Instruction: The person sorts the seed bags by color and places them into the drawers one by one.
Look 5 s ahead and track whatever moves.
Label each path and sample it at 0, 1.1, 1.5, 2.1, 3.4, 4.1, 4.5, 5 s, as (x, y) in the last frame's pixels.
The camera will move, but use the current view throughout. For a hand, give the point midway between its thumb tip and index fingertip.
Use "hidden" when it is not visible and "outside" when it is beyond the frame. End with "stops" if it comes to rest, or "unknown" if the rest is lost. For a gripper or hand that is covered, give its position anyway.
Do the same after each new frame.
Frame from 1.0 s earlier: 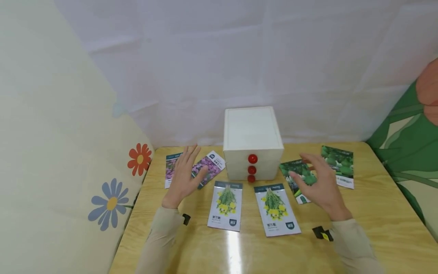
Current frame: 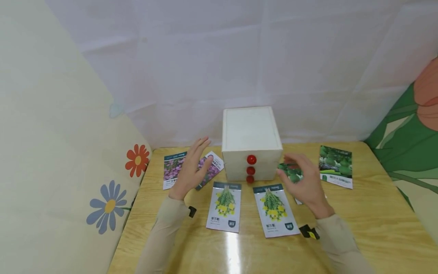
left hand: (212, 150) (221, 140) (224, 140) (227, 143) stops
right hand: (284, 165) (270, 164) (265, 163) (256, 163) (254, 161) (255, 161) (255, 163) (255, 166)

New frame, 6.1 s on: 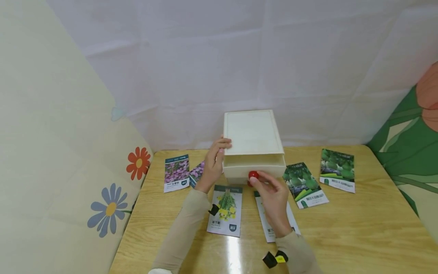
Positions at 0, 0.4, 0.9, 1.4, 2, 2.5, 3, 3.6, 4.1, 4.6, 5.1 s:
white drawer with red knob: (254, 167) (254, 169) (255, 171) (256, 172) (256, 175) (257, 176) (256, 178) stops
right hand: (257, 177) (257, 179) (257, 183) (258, 187) (260, 192) (260, 196) (260, 201) (261, 206) (262, 208) (265, 209) (259, 214)

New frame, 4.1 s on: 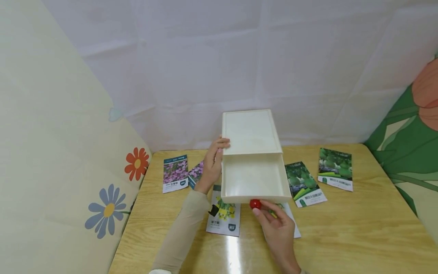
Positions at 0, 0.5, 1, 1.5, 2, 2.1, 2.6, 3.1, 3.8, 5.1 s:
yellow dandelion seed packet: (224, 212) (224, 212) (224, 212) (224, 212) (224, 212) (224, 212) (224, 212) (224, 211) (224, 213) (223, 223)
left hand: (226, 147) (225, 148) (223, 153) (220, 162) (220, 173) (221, 176) (225, 189) (224, 191) (221, 191) (214, 200)
right hand: (260, 207) (263, 208) (258, 213) (250, 217) (247, 219) (246, 219) (239, 223) (236, 230) (236, 229) (240, 223)

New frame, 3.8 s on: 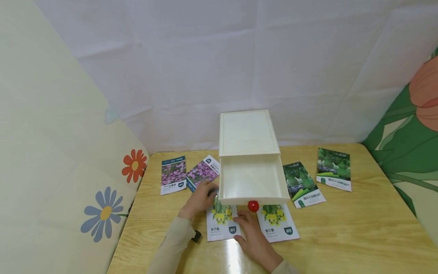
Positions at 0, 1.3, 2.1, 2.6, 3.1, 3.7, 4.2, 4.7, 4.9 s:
yellow dandelion seed packet: (222, 215) (222, 225) (228, 229) (231, 232) (236, 237) (242, 239) (247, 241) (251, 239) (252, 240)
left hand: (219, 193) (213, 202) (212, 209) (212, 214) (216, 219) (222, 224) (224, 228) (227, 230) (226, 231)
right hand: (235, 230) (239, 225) (245, 230) (253, 231) (260, 230) (265, 226) (271, 224) (279, 229) (280, 229)

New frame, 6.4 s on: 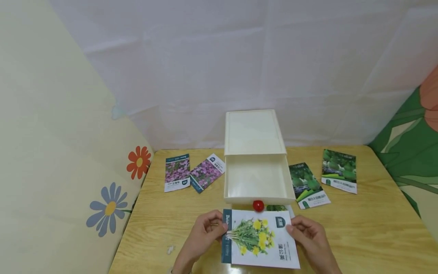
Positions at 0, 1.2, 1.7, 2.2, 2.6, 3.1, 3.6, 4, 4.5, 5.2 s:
yellow dandelion seed packet: (259, 238) (260, 235) (262, 230) (263, 221) (263, 215) (259, 203) (259, 191) (260, 183) (259, 178) (259, 173)
left hand: (229, 228) (228, 226) (228, 225) (228, 225) (228, 226) (227, 215) (227, 202) (227, 194) (230, 191) (230, 185)
right hand: (290, 228) (292, 225) (295, 219) (296, 211) (297, 205) (299, 204) (297, 203) (297, 196) (295, 187) (293, 182)

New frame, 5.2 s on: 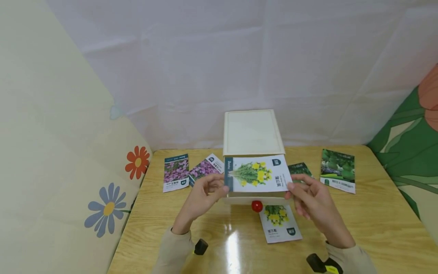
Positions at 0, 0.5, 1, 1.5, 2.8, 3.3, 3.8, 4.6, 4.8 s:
yellow dandelion seed packet: (257, 174) (257, 171) (255, 166) (255, 164) (254, 161) (254, 161) (253, 167) stops
left hand: (229, 185) (228, 184) (227, 180) (228, 175) (228, 168) (228, 167) (227, 168) (226, 171) (225, 173)
right hand: (292, 182) (290, 184) (288, 178) (286, 172) (285, 165) (284, 163) (286, 165) (291, 169) (292, 170)

